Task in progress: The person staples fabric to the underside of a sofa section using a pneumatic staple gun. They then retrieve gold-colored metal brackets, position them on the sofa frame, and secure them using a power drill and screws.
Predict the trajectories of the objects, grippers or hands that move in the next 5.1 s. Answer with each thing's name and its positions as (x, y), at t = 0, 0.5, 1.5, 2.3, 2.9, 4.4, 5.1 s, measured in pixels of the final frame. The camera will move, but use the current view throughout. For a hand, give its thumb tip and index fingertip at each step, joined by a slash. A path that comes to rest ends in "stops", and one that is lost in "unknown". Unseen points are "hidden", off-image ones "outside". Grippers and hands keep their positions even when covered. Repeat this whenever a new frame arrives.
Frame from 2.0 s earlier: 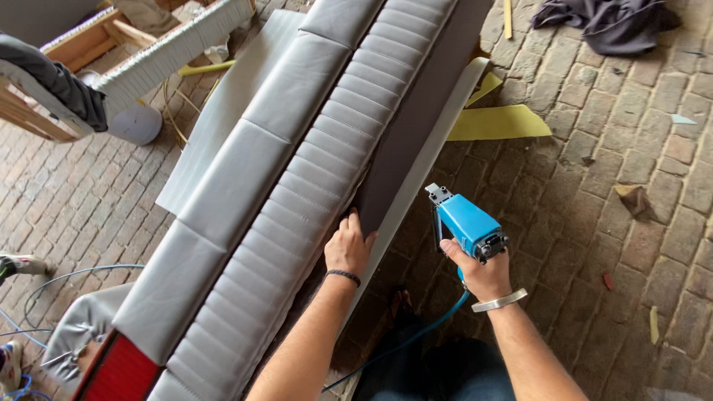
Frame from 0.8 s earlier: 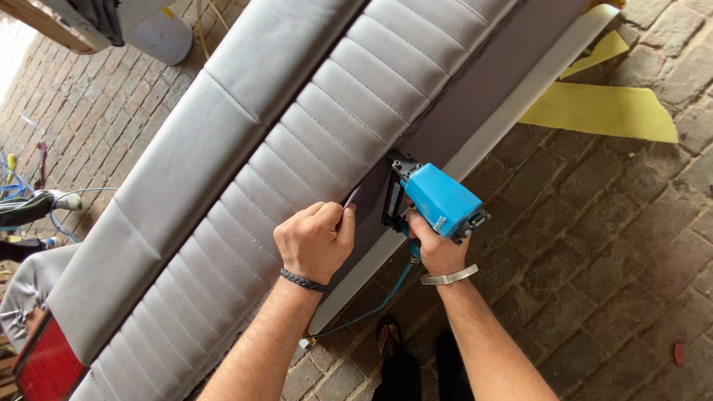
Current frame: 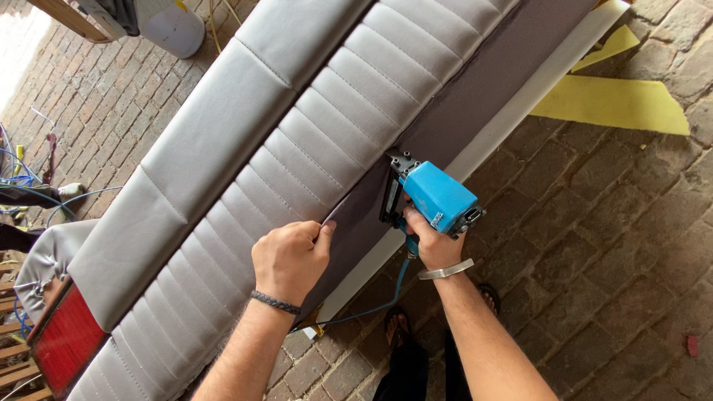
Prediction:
blue pneumatic staple gun: (435, 200) (412, 225) (378, 265) (344, 298) (315, 321) (267, 381) outside
dark purple backing fabric: (468, 111) (441, 132) (387, 197) (346, 243) (316, 261) (241, 356) (212, 390)
left hand: (331, 221)/(319, 243) (331, 220)/(322, 240) (288, 267)/(279, 281) (248, 313)/(240, 322) (246, 353)/(225, 361) (174, 399)/outside outside
right hand: (412, 210)/(414, 201) (389, 238)/(391, 228) (356, 276)/(357, 272) (324, 312)/(328, 305) (300, 338)/(311, 326) (242, 392)/(248, 377) outside

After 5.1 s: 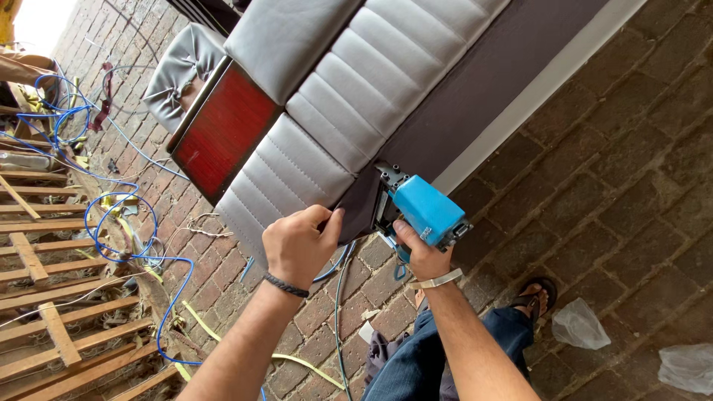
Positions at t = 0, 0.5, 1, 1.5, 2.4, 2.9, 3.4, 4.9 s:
blue pneumatic staple gun: (426, 211) (409, 224) (401, 242) (381, 256) (370, 281) (359, 294) (393, 306) outside
dark purple backing fabric: (474, 95) (454, 115) (435, 138) (429, 139) (387, 159) (387, 159) (387, 159) hidden
left hand: (341, 209)/(330, 219) (341, 209)/(328, 219) (327, 246)/(314, 246) (312, 239)/(293, 249) (257, 201)/(256, 204) (261, 205)/(259, 207) (266, 213)/(263, 209) outside/(56, 390)
right hand: (400, 222)/(406, 215) (385, 239)/(386, 227) (376, 255)/(380, 257) (361, 266)/(370, 255) (347, 295)/(354, 284) (338, 303)/(345, 304) (376, 309)/(376, 322) outside

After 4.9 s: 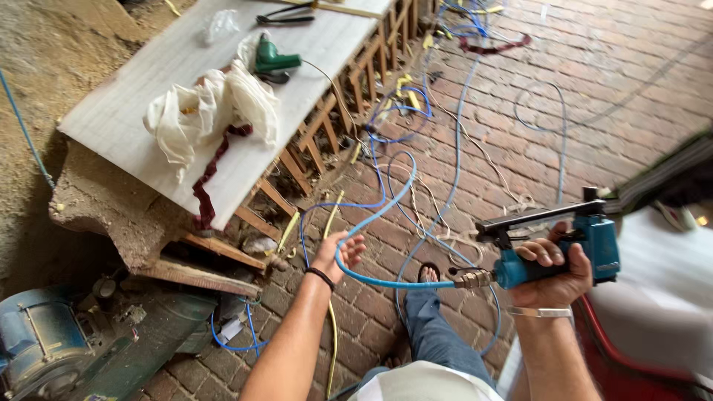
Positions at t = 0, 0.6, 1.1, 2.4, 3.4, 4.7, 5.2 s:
blue pneumatic staple gun: (563, 251) outside (320, 3) outside stops
gold metal bracket: hidden hidden hidden hidden (206, 102) (233, 84) (228, 82)
cream plastic bag: (206, 111) (206, 111) (206, 111) (207, 87) (207, 74) outside outside
left hand: (344, 231)/(355, 236) (312, 142)/(314, 144) (244, 88)/(246, 89) (221, 103)/(197, 88) (205, 105)/(196, 99) (213, 96)/(211, 97) (205, 96)/(200, 93)
right hand: (577, 248)/(561, 229) (419, 34)/(420, 27) (337, 34)/(330, 18) (250, 90)/(246, 92) (257, 95)/(252, 102) (221, 38)/(212, 37) (203, 14)/(197, 1)

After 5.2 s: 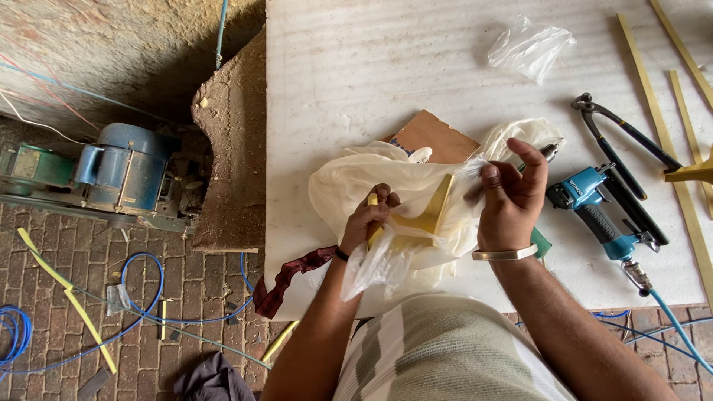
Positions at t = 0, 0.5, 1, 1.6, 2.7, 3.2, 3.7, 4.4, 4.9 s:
gold metal bracket: (423, 221) (428, 217) (389, 172) (385, 167) (395, 193) (385, 190) (406, 174) (415, 202) (354, 192)
gold metal bracket: hidden hidden (360, 221) hidden hidden hidden (388, 199) (393, 217) (380, 222)
clear plastic wrapper: (451, 200) (450, 195) (493, 184) hidden hidden hidden (448, 94) stops
clear plastic wrapper: hidden hidden (393, 220) (416, 197) (416, 189) (515, 182) stops
clear plastic wrapper: hidden hidden hidden hidden hidden (407, 222) (422, 217) (438, 234) (472, 233)
left hand: (383, 212)/(385, 194) (394, 212)/(389, 195) (359, 198)/(346, 184) (351, 177)/(350, 170) (359, 185)/(362, 179) (351, 186)/(356, 182) (357, 169)/(362, 168) (362, 183)/(368, 182) (327, 178)/(325, 178)
right hand: (487, 166)/(504, 142) (496, 159)/(491, 156) (537, 141)/(545, 128) (466, 168)/(461, 165) (465, 182)/(459, 186) (550, 141)/(580, 102) (454, 231)/(456, 210) (465, 221)/(456, 214) (518, 225)/(511, 208)

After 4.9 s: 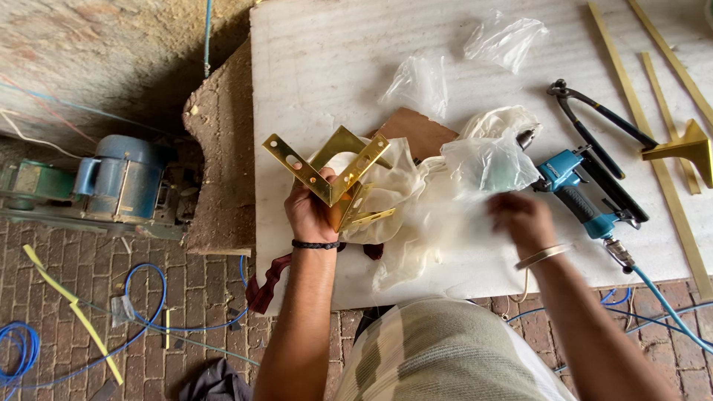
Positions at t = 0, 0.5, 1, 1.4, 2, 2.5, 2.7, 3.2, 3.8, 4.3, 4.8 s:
gold metal bracket: (329, 184) (361, 173) (384, 184) (452, 338) outside outside outside outside outside stops
gold metal bracket: (356, 212) (384, 236) (380, 251) (377, 361) outside outside outside outside outside outside outside
gold metal bracket: (345, 147) (378, 229) (388, 246) (382, 374) outside outside outside outside outside outside outside
clear plastic wrapper: (457, 223) (425, 105) (425, 105) (425, 105) hidden hidden hidden hidden hidden hidden hidden
left hand: (303, 172)/(300, 172) (360, 190)/(362, 187) (370, 204)/(373, 200) (415, 335)/(414, 338) outside outside outside outside outside outside outside
right hand: (496, 210)/(489, 194) (454, 209)/(443, 166) (457, 228)/(447, 203) (418, 370)/(478, 342) outside outside outside outside outside outside outside

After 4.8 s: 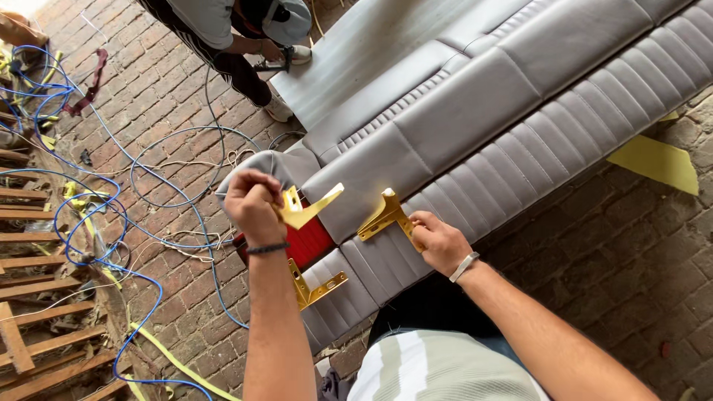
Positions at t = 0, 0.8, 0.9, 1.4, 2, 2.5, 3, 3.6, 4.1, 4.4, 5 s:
gold metal bracket: (303, 208) outside outside outside outside outside outside hidden hidden hidden hidden
left hand: (267, 190)/(264, 179) outside outside outside outside outside outside outside outside outside outside
right hand: (417, 237)/(416, 238) outside outside outside outside outside outside outside (689, 225)/(685, 225) (580, 305)/(572, 308) outside

